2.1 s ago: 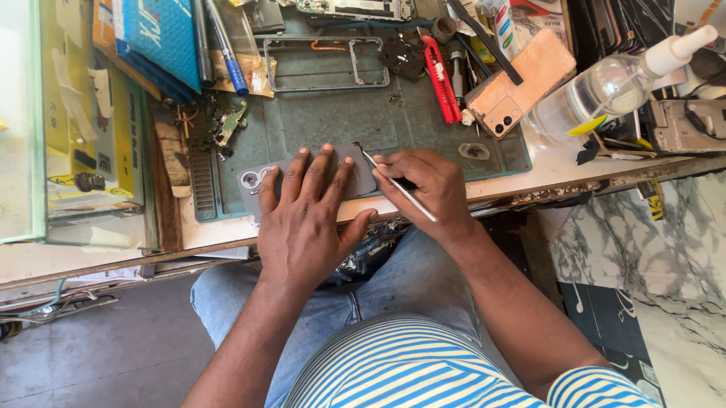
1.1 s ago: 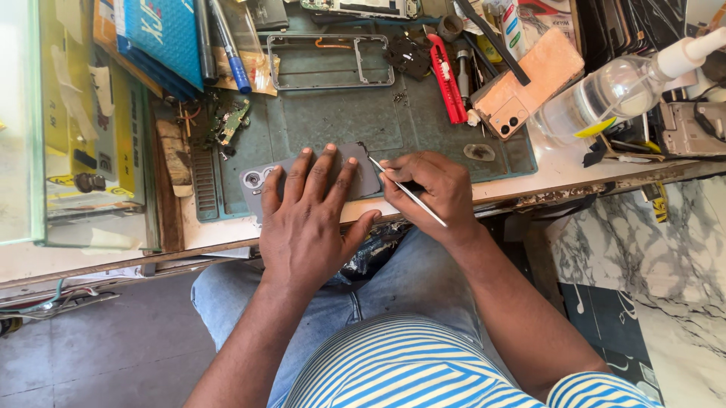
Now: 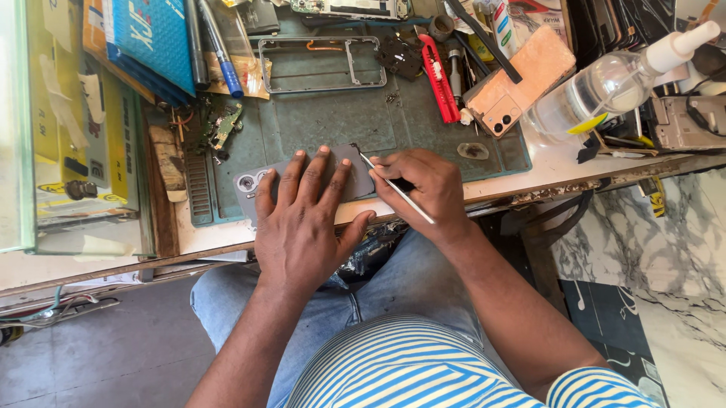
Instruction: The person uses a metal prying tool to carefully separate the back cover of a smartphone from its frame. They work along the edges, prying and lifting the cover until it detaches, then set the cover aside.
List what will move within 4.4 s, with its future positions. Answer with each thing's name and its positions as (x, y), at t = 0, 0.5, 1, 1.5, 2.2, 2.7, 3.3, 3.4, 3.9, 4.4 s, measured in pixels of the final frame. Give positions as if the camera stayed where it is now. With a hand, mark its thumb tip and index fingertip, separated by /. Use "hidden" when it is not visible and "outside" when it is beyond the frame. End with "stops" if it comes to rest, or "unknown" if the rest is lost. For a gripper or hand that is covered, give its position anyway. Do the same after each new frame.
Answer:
metal tweezers: (397, 188) (399, 188) (393, 181) (389, 183) (394, 175) (387, 178) stops
right hand: (373, 176)/(381, 171) (374, 175)/(383, 171) (372, 169)/(381, 165) (368, 168)/(374, 163) (368, 166)/(374, 157) (366, 166)/(372, 160) (365, 167)/(371, 158) (365, 166)/(372, 159) (365, 167)/(372, 161) (365, 165)/(368, 156)

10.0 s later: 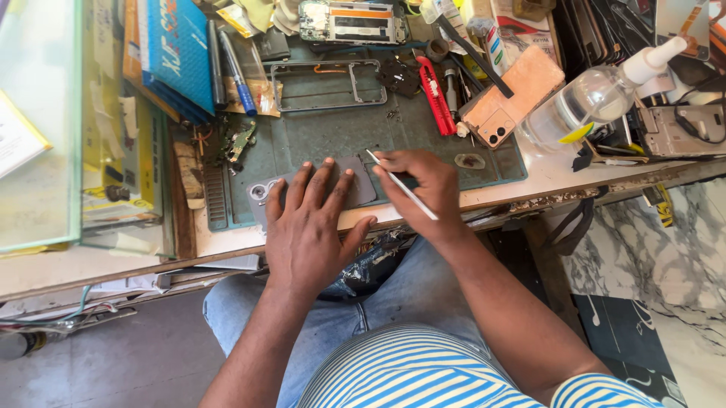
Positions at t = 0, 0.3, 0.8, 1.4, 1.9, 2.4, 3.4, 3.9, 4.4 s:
grey smartphone back cover: (313, 192) (313, 192) (313, 192) (314, 189) (346, 238) (344, 254) (351, 253) (347, 247) (340, 244)
metal tweezers: (402, 185) (422, 220) (448, 271) (434, 187) (414, 187) (461, 220) (436, 231) (443, 225) (446, 228)
left hand: (369, 218)/(346, 169) (362, 214)/(346, 167) (389, 288)/(377, 292) (348, 216)/(316, 138) (370, 259)/(351, 192) (378, 268)/(336, 202) (381, 259)/(344, 205) (380, 253)/(332, 199) (377, 252)/(321, 193)
right hand: (379, 173)/(383, 165) (391, 217)/(399, 211) (421, 293)/(426, 279) (411, 180)/(400, 167) (377, 177)/(388, 176) (417, 227)/(419, 216) (413, 220)/(416, 216) (407, 222)/(409, 217) (414, 219)/(411, 221)

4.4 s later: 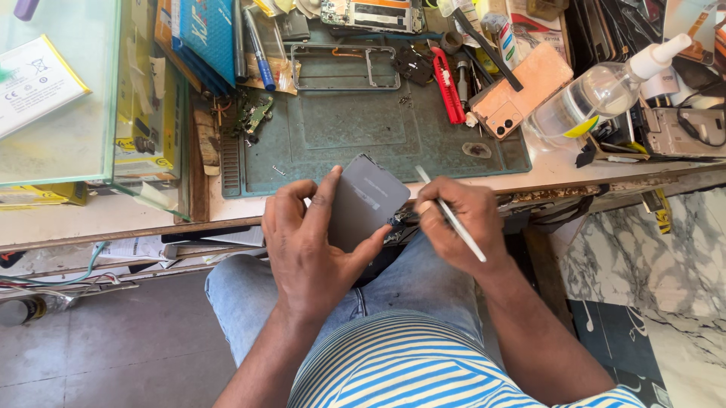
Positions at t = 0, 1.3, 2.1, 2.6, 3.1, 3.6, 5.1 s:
grey smartphone back cover: (352, 216) (366, 215) (357, 213) (338, 198) stops
metal tweezers: (451, 214) (431, 221) (439, 212) (446, 197) (423, 187) (419, 195) (413, 196)
left hand: (384, 233)/(335, 170) (389, 225)/(353, 171) (382, 225)/(342, 166) (363, 221)/(347, 157) (362, 214)/(352, 170) (362, 218)/(354, 175) (358, 222)/(351, 178)
right hand: (421, 204)/(418, 206) (401, 211)/(397, 203) (417, 198)/(419, 195) (433, 177)/(415, 163) (397, 185)/(398, 169) (396, 189)/(401, 182) (391, 188)/(396, 182)

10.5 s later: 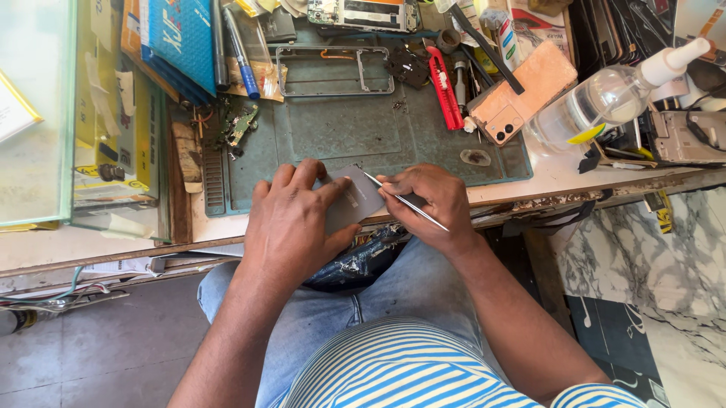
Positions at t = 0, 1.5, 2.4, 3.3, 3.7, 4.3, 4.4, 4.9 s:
grey smartphone back cover: (329, 209) (327, 208) (328, 207) (325, 208) (316, 214) (315, 218) (315, 219) (323, 217)
metal tweezers: (406, 202) (405, 205) (407, 202) (404, 203) (402, 205) (439, 213) (437, 223) (414, 200)
left hand: (352, 232)/(345, 182) (349, 232)/(344, 183) (350, 232)/(345, 183) (346, 232)/(340, 184) (339, 237)/(330, 186) (336, 241)/(329, 189) (336, 241)/(329, 188) (348, 241)/(340, 186)
right hand: (381, 194)/(390, 189) (382, 196)/(388, 192) (382, 196)/(390, 190) (379, 194)/(388, 191) (379, 197)/(384, 190) (413, 211)/(423, 199) (416, 218)/(425, 207) (393, 199)/(393, 182)

